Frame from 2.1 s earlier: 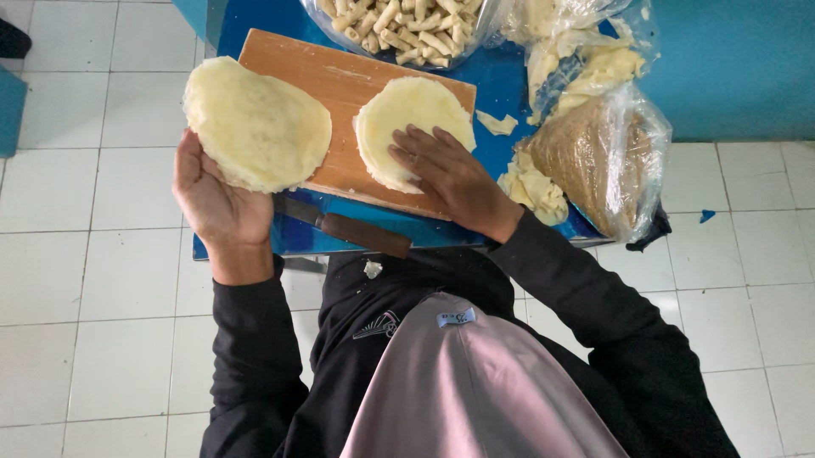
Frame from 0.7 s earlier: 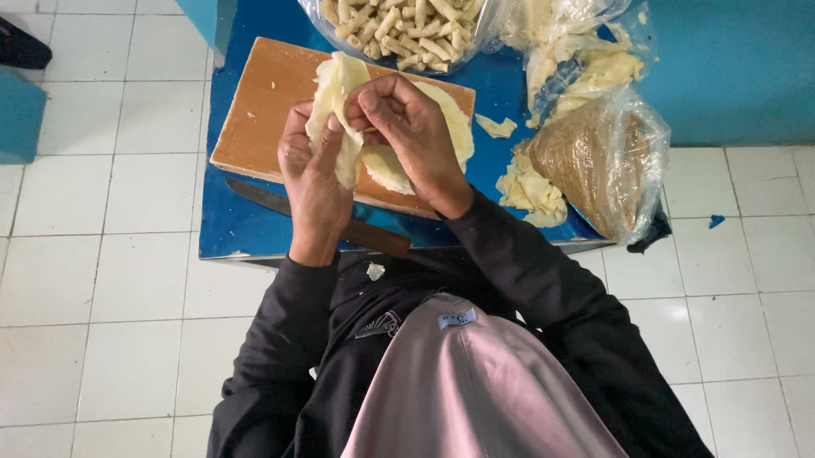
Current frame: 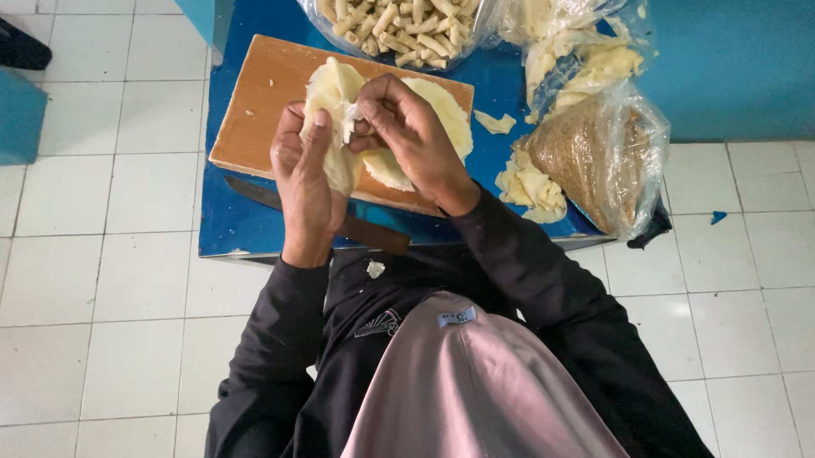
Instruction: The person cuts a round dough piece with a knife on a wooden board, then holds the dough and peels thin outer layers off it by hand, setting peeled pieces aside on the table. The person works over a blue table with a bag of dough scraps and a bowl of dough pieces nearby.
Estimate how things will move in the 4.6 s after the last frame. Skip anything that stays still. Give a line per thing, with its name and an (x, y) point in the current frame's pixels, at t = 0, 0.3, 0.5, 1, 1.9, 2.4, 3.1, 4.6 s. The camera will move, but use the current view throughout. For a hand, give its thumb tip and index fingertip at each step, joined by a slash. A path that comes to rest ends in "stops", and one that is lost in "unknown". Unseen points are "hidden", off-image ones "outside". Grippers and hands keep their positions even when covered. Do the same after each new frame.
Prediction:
bunch of pale yellow dough wrappers: (334, 117) (330, 116) (337, 112) (336, 120) (338, 111) (351, 123) (333, 109) (304, 120)
thin round dough sheet: hidden hidden hidden hidden hidden hidden (366, 117) (421, 135)
left hand: (316, 112)/(324, 112) (317, 115)/(320, 108) (334, 117)/(329, 110) (303, 112)/(318, 112) (325, 127)/(304, 106) (327, 118)/(294, 94) (328, 106)/(314, 103) (224, 106)/(243, 87)
right hand: (367, 103)/(358, 106) (390, 96)/(371, 104) (351, 112)/(358, 102) (364, 108)/(378, 104) (352, 91)/(362, 88) (368, 93)/(368, 82) (385, 101)/(370, 82) (495, 116)/(454, 109)

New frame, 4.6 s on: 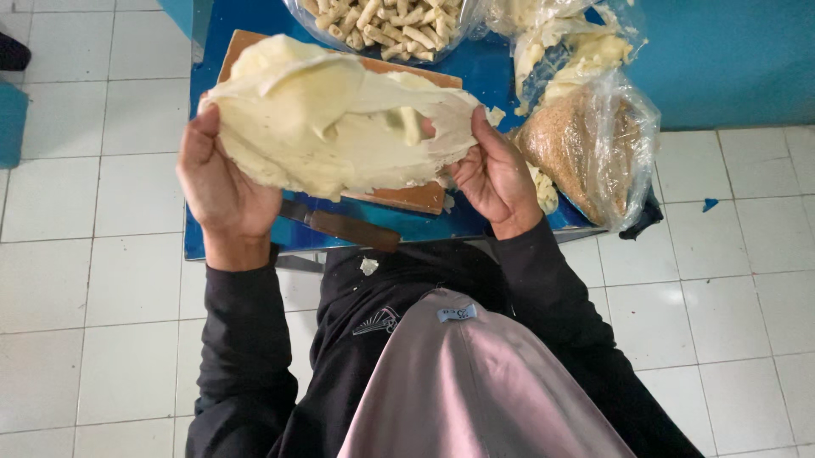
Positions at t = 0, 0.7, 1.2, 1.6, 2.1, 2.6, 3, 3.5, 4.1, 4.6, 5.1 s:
bunch of pale yellow dough wrappers: (290, 117) (211, 107) (213, 117) (222, 116) (254, 115) (275, 114) (305, 99) (296, 101) (294, 95) (323, 50) (283, 73)
thin round dough sheet: (410, 130) (529, 66) (399, 122) (398, 128) stops
thin round dough sheet: hidden hidden hidden hidden hidden hidden (331, 101) (360, 104) (393, 103) (381, 133) (403, 106)
left hand: (207, 105)/(226, 84) (139, 115)/(171, 75) (136, 126)/(164, 88) (149, 128)/(178, 87) (185, 125)/(213, 90) (198, 127)/(224, 89) (291, 128)/(283, 106) (280, 117)/(274, 88) (257, 103)/(264, 58) (290, 58)/outside (231, 57)/(227, 13)
right hand: (485, 108)/(444, 102) (569, 48)/(536, 37) (395, 182)/(378, 141) (450, 110)/(451, 102) (462, 131)/(480, 130) (376, 135)/(360, 118) (323, 117)/(333, 107) (377, 92)/(358, 65) (444, 78)/(426, 67) (410, 122)/(365, 126) (465, 121)/(446, 110)

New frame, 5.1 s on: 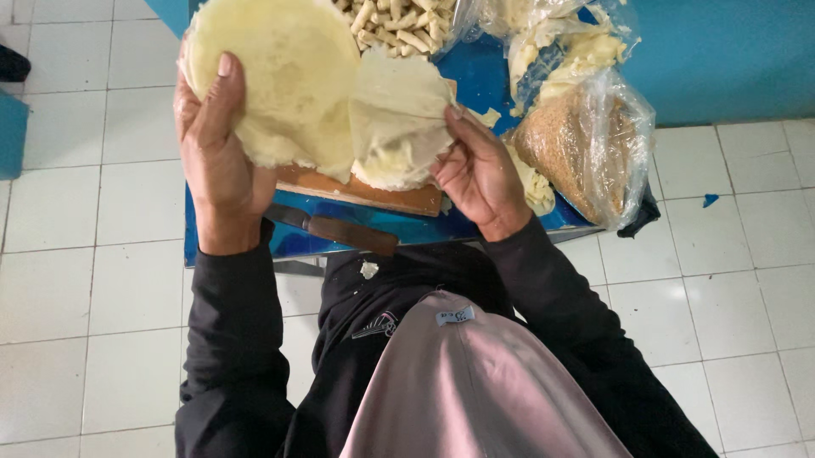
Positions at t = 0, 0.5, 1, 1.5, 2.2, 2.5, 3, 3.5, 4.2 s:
bunch of pale yellow dough wrappers: (278, 79) (243, 128) (251, 137) (259, 145) (286, 127) (299, 131) (311, 132) (302, 134) (280, 130)
thin round dough sheet: (399, 109) (469, 116) (485, 37) (396, 128) stops
thin round dough sheet: hidden hidden hidden hidden hidden (318, 143) (346, 140) (359, 123) (410, 122)
left hand: (225, 65)/(221, 22) (187, 111)/(203, 85) (203, 125)/(221, 100) (198, 136)/(228, 110) (253, 143)/(262, 125) (296, 140)/(284, 125) (293, 129)/(298, 123) (269, 130)/(271, 111) (208, 120)/(212, 107)
right hand: (461, 122)/(441, 112) (494, 84)/(473, 89) (504, 12)/(486, 6) (406, 176)/(383, 149) (296, 175)/(298, 145) (326, 135)/(327, 135) (342, 113)/(319, 116) (374, 132)/(359, 97) (480, 103)/(454, 90)

